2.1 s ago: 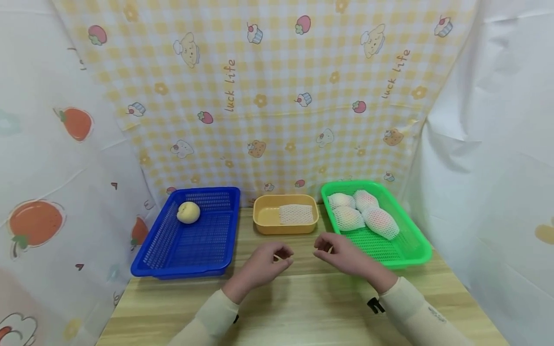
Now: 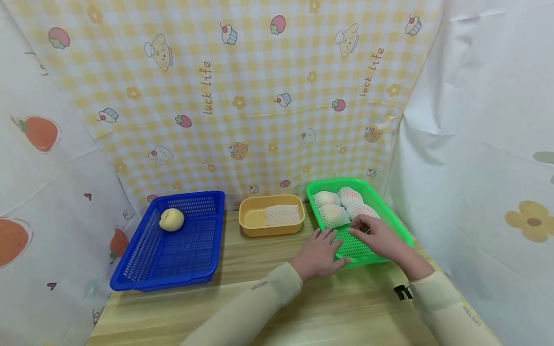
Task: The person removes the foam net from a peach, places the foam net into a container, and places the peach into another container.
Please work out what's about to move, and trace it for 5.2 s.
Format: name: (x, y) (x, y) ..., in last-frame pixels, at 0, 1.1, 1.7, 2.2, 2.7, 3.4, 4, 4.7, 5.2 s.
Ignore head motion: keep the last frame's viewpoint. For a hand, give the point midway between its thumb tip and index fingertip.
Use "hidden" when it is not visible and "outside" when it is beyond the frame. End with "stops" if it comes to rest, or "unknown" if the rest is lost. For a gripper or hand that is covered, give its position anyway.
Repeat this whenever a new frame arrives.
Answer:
pink peach: (364, 212) (364, 216) (362, 213) (357, 211) (355, 212) (355, 206) (355, 204) (350, 206) (333, 211)
white foam net: (364, 212) (365, 218) (364, 217) (357, 212) (354, 213) (354, 206) (354, 205) (349, 207) (332, 212)
right hand: (347, 232) (361, 207) (356, 211) (356, 216) (356, 217) (358, 213) (357, 207) (349, 209) (333, 211)

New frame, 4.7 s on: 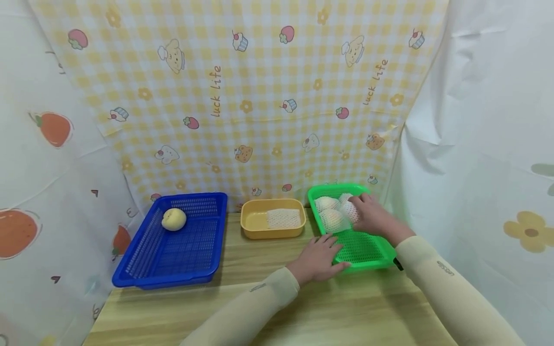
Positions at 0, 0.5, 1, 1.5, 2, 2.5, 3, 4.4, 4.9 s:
pink peach: (351, 210) (335, 215) (311, 224) (285, 235) (271, 240) (268, 257) (265, 266) (271, 263) (271, 263)
white foam net: (351, 211) (334, 216) (309, 224) (283, 235) (270, 241) (266, 258) (264, 266) (273, 263) (273, 263)
left hand: (344, 255) (304, 241) (269, 235) (257, 233) (248, 229) (245, 229) (246, 230) (250, 235) (252, 238)
right hand: (350, 214) (335, 215) (308, 227) (283, 238) (269, 244) (265, 260) (263, 269) (274, 253) (277, 253)

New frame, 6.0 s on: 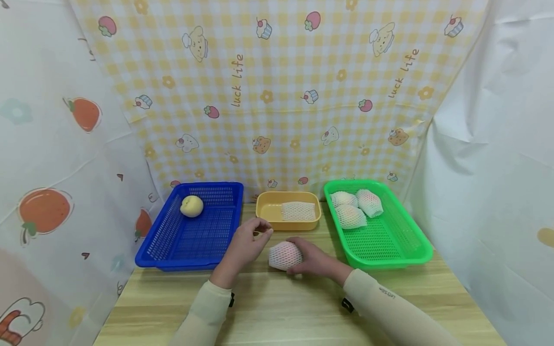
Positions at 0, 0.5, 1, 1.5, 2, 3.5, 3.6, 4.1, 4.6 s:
pink peach: (285, 256) (289, 245) (293, 237) (292, 236) (292, 235) (284, 237) (283, 237) (276, 236) (273, 234)
white foam net: (285, 256) (288, 245) (292, 237) (291, 236) (291, 235) (283, 237) stops
left hand: (268, 232) (265, 231) (265, 234) (273, 237) (277, 235) (280, 236) (280, 237) (275, 236) (271, 235)
right hand: (283, 257) (288, 247) (291, 239) (289, 239) (288, 240) (280, 241) (280, 243) (282, 241) (284, 241)

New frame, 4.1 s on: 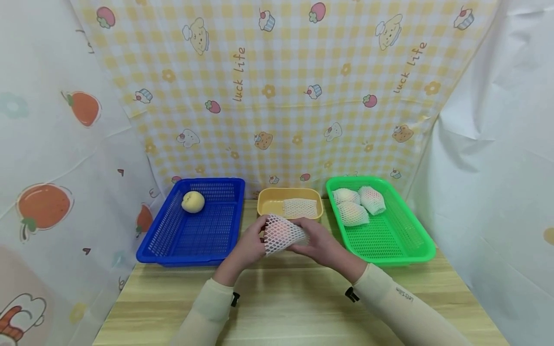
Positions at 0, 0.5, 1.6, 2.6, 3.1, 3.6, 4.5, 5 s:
white foam net: (282, 234) (279, 232) (276, 231) (288, 190) (286, 191) (286, 204) stops
right hand: (284, 238) (286, 239) (292, 231) (298, 191) (295, 191) (296, 204) (291, 213) (291, 213)

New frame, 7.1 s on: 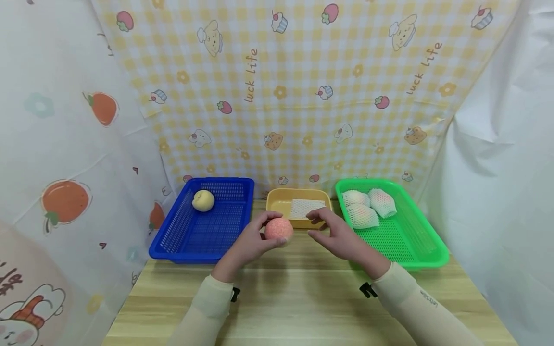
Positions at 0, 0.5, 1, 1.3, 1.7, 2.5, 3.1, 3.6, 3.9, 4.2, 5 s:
pink peach: (279, 231) (267, 228) (241, 209) (232, 198) (222, 185) (224, 186) (227, 199) stops
left hand: (281, 228) (270, 226) (244, 208) (234, 196) (222, 182) (223, 183) (225, 196) (224, 199) (225, 199) (226, 196) (240, 188)
right hand: (304, 226) (305, 233) (305, 239) (305, 241) (304, 243) (303, 246) (307, 249) (308, 252) stops

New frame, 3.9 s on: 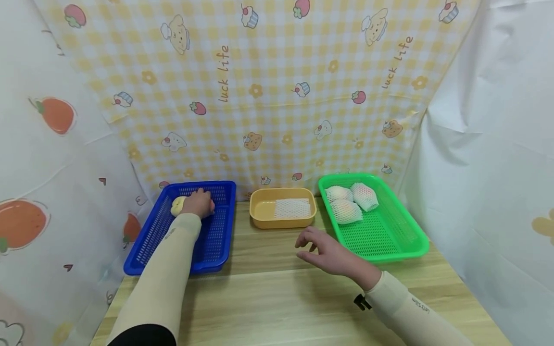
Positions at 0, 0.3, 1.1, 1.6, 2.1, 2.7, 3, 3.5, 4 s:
left hand: (206, 204) (206, 201) (220, 192) (267, 222) (283, 254) stops
right hand: (293, 253) (293, 255) (293, 256) (294, 254) (297, 255) (300, 246) (320, 225) (340, 207) (338, 205)

